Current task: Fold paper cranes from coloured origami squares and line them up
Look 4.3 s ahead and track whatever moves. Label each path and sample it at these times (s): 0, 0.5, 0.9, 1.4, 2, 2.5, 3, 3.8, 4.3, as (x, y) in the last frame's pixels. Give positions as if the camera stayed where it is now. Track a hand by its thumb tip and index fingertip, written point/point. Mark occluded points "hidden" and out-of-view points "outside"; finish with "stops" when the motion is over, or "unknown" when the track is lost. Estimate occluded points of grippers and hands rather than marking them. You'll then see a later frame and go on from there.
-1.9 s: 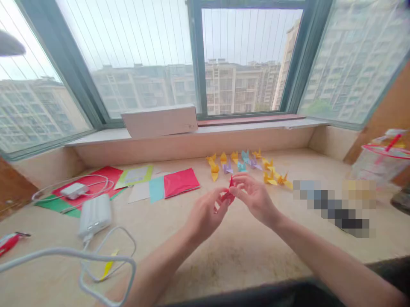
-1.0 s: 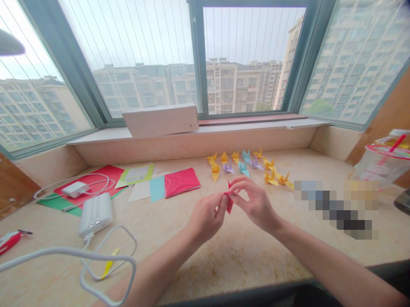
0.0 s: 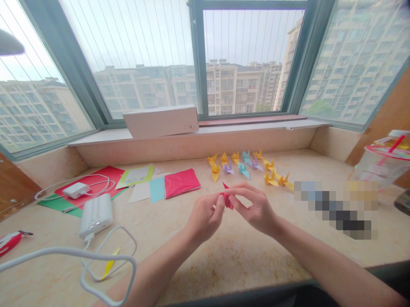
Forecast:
left hand: (223, 196)/(228, 212) (226, 195)/(230, 198) (229, 200)/(234, 200) (226, 197)/(233, 201) (225, 195)/(230, 197) (224, 195)/(228, 195) (225, 199)/(228, 199) stops
right hand: (232, 198)/(225, 194) (231, 197)/(226, 195) (232, 194)/(230, 185) (227, 195)/(228, 196) (230, 190)/(230, 193) (232, 189)/(229, 192) (230, 192)/(229, 194) (230, 192)/(228, 196) (230, 192)/(228, 197)

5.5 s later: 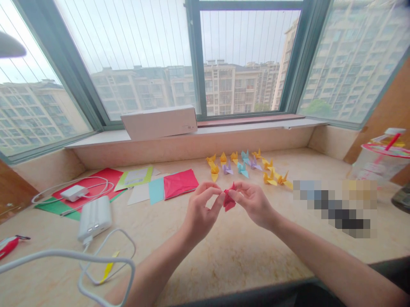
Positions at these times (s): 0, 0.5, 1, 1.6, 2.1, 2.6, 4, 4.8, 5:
red paper crane: (229, 200) (229, 201) (228, 203) (229, 204) (230, 206) (228, 206) (227, 189) (230, 190) (231, 189)
right hand: (229, 193)/(227, 195) (228, 192)/(227, 196) (228, 195)/(227, 200) (228, 195)/(227, 200) (227, 196)/(227, 199) (225, 196)/(225, 204) (239, 182)/(230, 198) (232, 186)/(229, 182) (233, 185)/(228, 184)

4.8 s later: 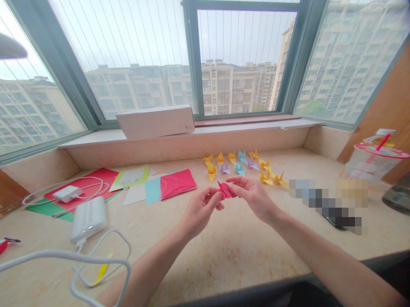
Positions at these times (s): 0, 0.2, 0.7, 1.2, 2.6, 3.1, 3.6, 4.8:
red paper crane: (226, 190) (227, 189) (229, 186) (227, 186) (217, 192) (220, 190) (222, 188) (226, 188)
left hand: (224, 193)/(224, 197) (222, 192)/(222, 201) (220, 192)/(221, 200) (219, 189)/(218, 191) (220, 193)/(218, 190) (219, 191)/(217, 178) (225, 199)/(217, 174) (217, 193)/(221, 196)
right hand: (229, 186)/(226, 182) (229, 185)/(225, 184) (231, 184)/(230, 186) (228, 189)/(226, 187) (225, 196)/(220, 187) (226, 195)/(218, 191) (230, 191)/(219, 182) (229, 190)/(225, 190)

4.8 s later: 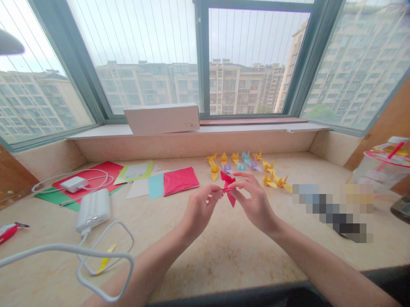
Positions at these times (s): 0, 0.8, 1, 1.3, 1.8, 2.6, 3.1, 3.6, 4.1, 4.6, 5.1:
red paper crane: (229, 188) (227, 184) (228, 185) (227, 205) (226, 198) (227, 198) (228, 197) (231, 195) (228, 197) (233, 188) (230, 195)
left hand: (221, 192)/(224, 195) (222, 192)/(222, 197) (222, 193)/(220, 189) (228, 200)/(227, 205) (228, 194)/(227, 196) (225, 197)/(226, 202) (224, 197)/(225, 200) (223, 197)/(226, 197) (220, 190)/(220, 196) (220, 190)/(219, 198) (225, 195)/(220, 202)
right hand: (232, 189)/(228, 190) (236, 185)/(232, 186) (232, 188)/(230, 188) (227, 194)/(227, 199) (232, 188)/(230, 189) (232, 192)/(232, 190) (233, 190)/(236, 186) (235, 187)/(236, 179) (232, 190)/(230, 182) (238, 182)/(239, 173) (236, 189)/(234, 181)

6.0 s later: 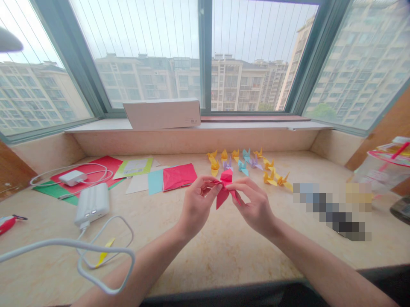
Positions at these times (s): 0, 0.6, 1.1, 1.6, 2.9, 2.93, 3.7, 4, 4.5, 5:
left hand: (222, 185)/(218, 184) (219, 182)/(215, 176) (220, 183)/(220, 178) (220, 182)/(219, 179) (227, 189)/(222, 188) (227, 188)/(222, 188) (225, 191)/(227, 190) (226, 192)/(229, 189) (225, 194)/(233, 190) (225, 192)/(233, 188)
right hand: (233, 193)/(225, 189) (234, 189)/(230, 186) (233, 185)/(231, 182) (235, 182)/(236, 177) (227, 191)/(228, 189) (227, 191)/(229, 189) (227, 190)/(228, 185) (229, 190)/(230, 188) (229, 191)/(227, 191) (233, 185)/(232, 184)

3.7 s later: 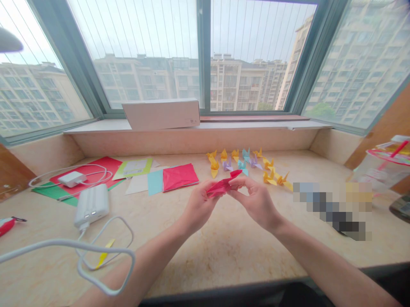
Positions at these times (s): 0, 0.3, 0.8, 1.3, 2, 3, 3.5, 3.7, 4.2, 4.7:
red paper crane: (222, 186) (223, 186) (227, 188) (228, 187) (233, 181) (225, 182) (222, 187) (219, 183) (224, 186) (222, 183)
left hand: (225, 192)/(227, 190) (226, 192)/(229, 189) (225, 194)/(233, 190) (225, 193)/(233, 188) (217, 184)/(214, 178) (224, 193)/(228, 191) (224, 187)/(226, 189) (219, 182)/(225, 189) (227, 188)/(232, 194) (223, 186)/(215, 188)
right hand: (227, 190)/(228, 185) (228, 190)/(230, 188) (229, 191)/(227, 191) (233, 185)/(232, 184) (236, 180)/(242, 176) (230, 188)/(229, 184) (229, 195)/(223, 195) (231, 198)/(218, 196) (233, 187)/(234, 173) (233, 190)/(228, 188)

